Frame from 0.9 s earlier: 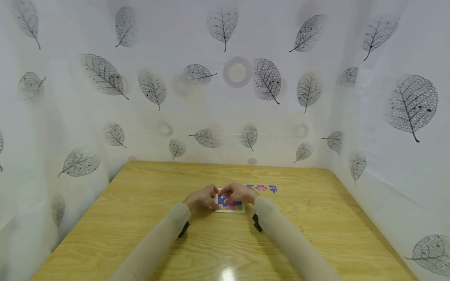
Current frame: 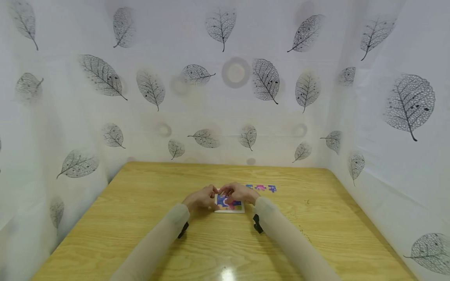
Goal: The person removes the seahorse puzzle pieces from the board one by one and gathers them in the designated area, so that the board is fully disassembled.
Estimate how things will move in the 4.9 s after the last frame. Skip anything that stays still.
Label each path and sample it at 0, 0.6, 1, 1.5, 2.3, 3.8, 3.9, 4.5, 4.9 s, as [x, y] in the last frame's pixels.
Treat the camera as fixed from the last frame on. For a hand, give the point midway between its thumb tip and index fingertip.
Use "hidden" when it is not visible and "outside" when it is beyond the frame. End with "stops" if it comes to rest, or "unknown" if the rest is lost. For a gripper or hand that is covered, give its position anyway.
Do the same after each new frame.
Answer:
blue puzzle piece with pale patch: [221, 200] [222, 200] [222, 199] [223, 198] [234, 194] [251, 197] stops
right hand: [221, 199] [222, 197] [222, 196] [224, 194] [233, 191] [251, 196] stops

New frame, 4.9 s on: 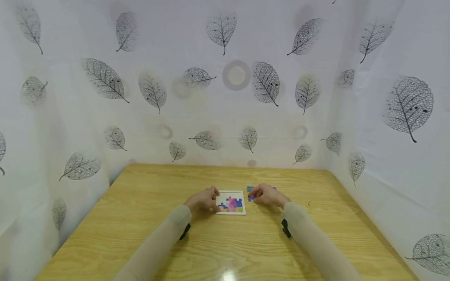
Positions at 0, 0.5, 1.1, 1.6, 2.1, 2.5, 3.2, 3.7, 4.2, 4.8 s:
pink puzzle piece: [231, 201] [231, 201] [231, 201] [231, 201] [232, 201] [232, 202] [232, 201] [231, 199] [233, 198] [245, 199]
right hand: [252, 200] [251, 198] [245, 196] [235, 197] [230, 201] [231, 201] [231, 201] [230, 198] [232, 193] [243, 194]

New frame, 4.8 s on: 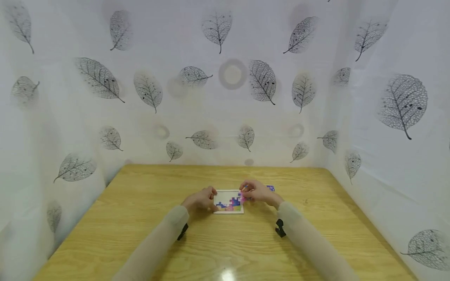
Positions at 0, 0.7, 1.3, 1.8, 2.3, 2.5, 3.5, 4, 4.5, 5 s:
pink puzzle piece: [243, 197] [254, 195] [262, 196] [261, 198] [261, 198] [261, 197] [261, 197] [261, 197] [261, 198] hidden
right hand: [240, 193] [252, 192] [259, 193] [260, 197] [260, 197] [260, 197] [260, 197] [260, 197] [260, 196] [252, 197]

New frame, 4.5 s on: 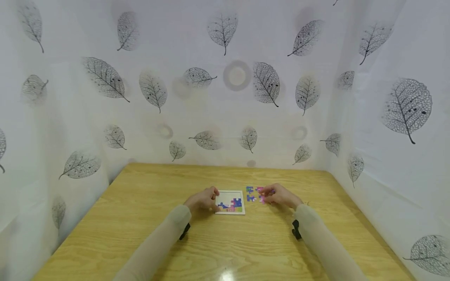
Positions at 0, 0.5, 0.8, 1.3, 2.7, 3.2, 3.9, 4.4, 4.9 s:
blue and purple puzzle piece: [236, 202] [236, 202] [236, 202] [236, 202] [238, 201] [236, 199] [239, 197] [247, 196] [258, 195]
right hand: [262, 197] [254, 198] [246, 200] [236, 203] [235, 203] [235, 197] [239, 196] [247, 195] [257, 194]

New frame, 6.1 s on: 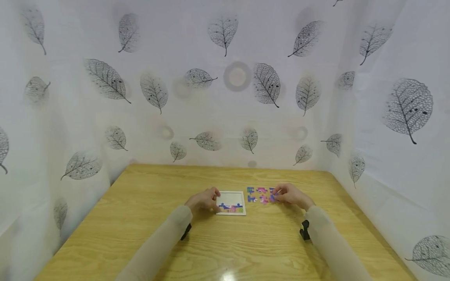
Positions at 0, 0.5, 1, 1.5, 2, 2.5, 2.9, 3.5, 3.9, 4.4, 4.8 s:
right hand: [274, 197] [275, 199] [275, 199] [274, 201] [274, 201] [275, 199] [263, 199] [242, 204] [226, 208] [223, 209] [222, 210]

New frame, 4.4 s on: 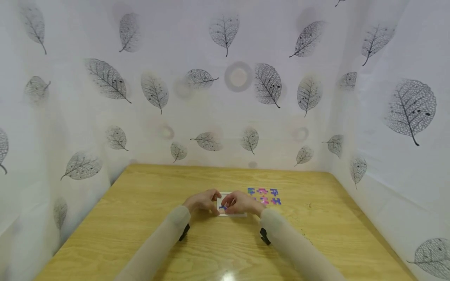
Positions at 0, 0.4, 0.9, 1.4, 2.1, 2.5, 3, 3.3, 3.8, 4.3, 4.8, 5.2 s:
blue and peach puzzle piece: [224, 209] [224, 209] [223, 208] [224, 208] [226, 206] [230, 205] [240, 199] [247, 200] [252, 204] [254, 209] stops
right hand: [223, 210] [222, 211] [223, 209] [224, 207] [226, 204] [230, 201] [240, 196] [246, 197] [251, 203] [254, 209] stops

